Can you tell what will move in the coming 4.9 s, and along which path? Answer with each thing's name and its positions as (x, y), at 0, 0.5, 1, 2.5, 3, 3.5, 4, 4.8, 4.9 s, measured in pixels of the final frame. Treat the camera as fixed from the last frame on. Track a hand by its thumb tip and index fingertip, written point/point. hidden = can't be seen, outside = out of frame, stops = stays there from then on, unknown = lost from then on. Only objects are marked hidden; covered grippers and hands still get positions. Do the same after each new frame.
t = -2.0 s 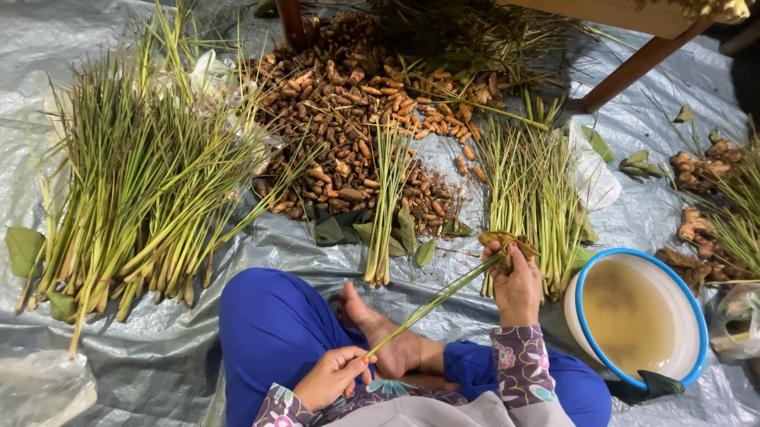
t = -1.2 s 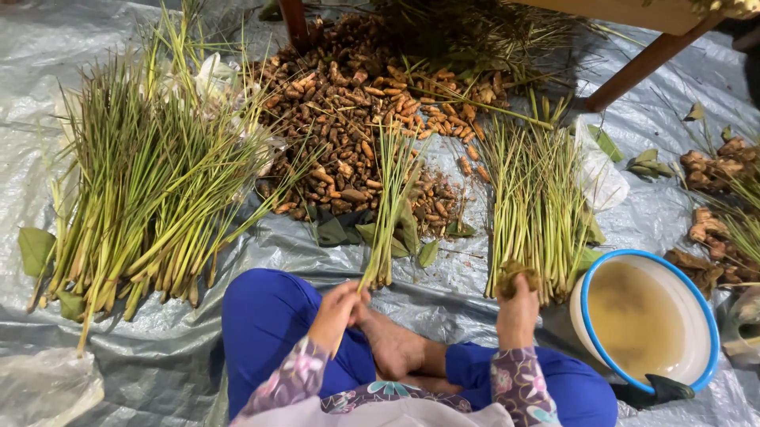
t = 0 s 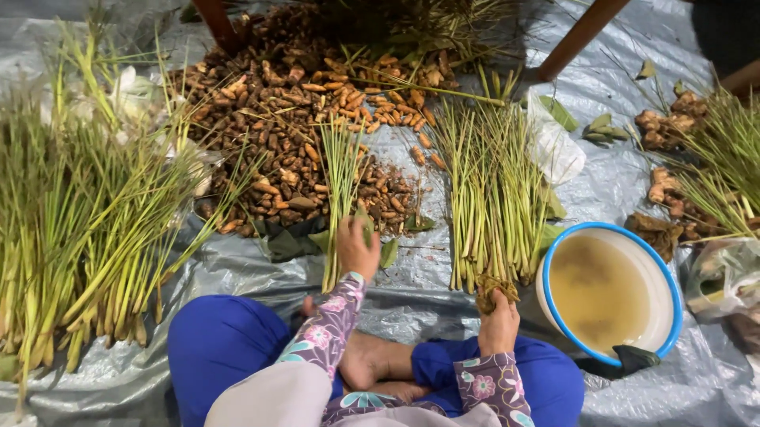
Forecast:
lemongrass stalk: hidden hidden hidden (420, 248) (414, 252) (418, 259) (410, 263) (411, 282) (409, 287)
crumpled brown rag: (495, 293) (493, 289) (491, 287) (394, 305) (393, 308) (400, 303) stops
left hand: (372, 231)/(367, 220) (457, 278)/(449, 281) (458, 277)/(449, 278) (389, 336)/(384, 331) (389, 330)/(391, 336) (390, 339)/(398, 344) (393, 329)/(400, 331) (393, 340)/(398, 337) (394, 332)/(400, 332)
right hand: (496, 292)/(496, 285) (496, 287)/(495, 284) (492, 285)/(491, 281) (395, 299)/(387, 300) (392, 300)/(382, 309) (402, 295)/(397, 298) (395, 300)/(389, 305) (404, 295)/(399, 298) (401, 297)/(397, 297)

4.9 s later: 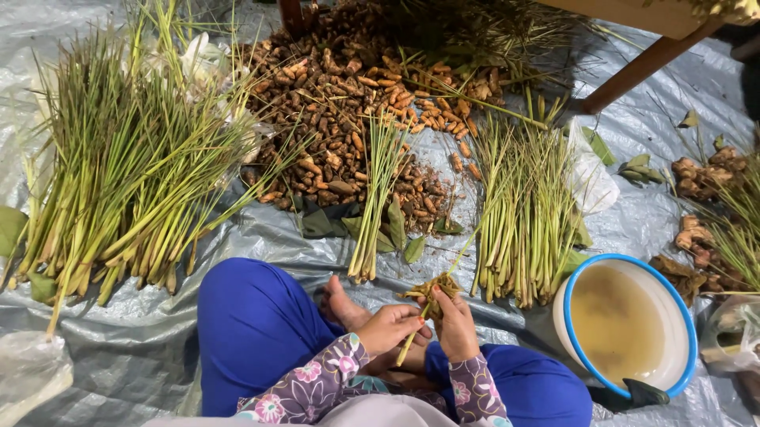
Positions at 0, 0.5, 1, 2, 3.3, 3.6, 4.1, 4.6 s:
lemongrass stalk: (444, 281) (444, 286) (443, 295) (435, 294) (429, 305) (428, 307) (418, 312) (418, 315)
crumpled brown rag: (433, 295) (440, 292) (446, 288) (436, 289) (446, 286) stops
left hand: (423, 321)/(429, 322) (423, 328)/(429, 327) (417, 335)/(423, 335) (424, 309)/(426, 315) (413, 324)/(414, 328) (412, 327)/(413, 330) (420, 314)/(424, 316) (421, 312)/(428, 316)
right hand: (435, 289)/(431, 289) (443, 286)/(438, 285) (449, 283)/(442, 284) (440, 289)/(433, 286) (450, 285)/(446, 285) (454, 283)/(447, 284) (447, 285)/(439, 284) (452, 284)/(447, 284)

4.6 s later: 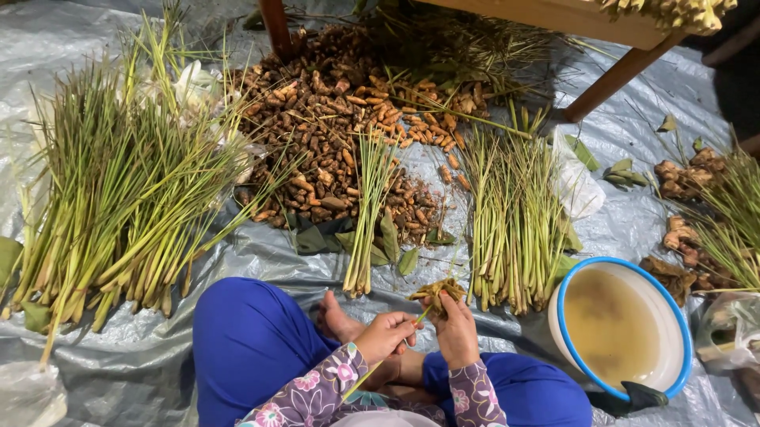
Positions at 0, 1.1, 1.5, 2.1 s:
right hand: (444, 294)/(439, 295) (457, 291)/(452, 288) (459, 290)/(456, 290) (468, 284)/(448, 278)

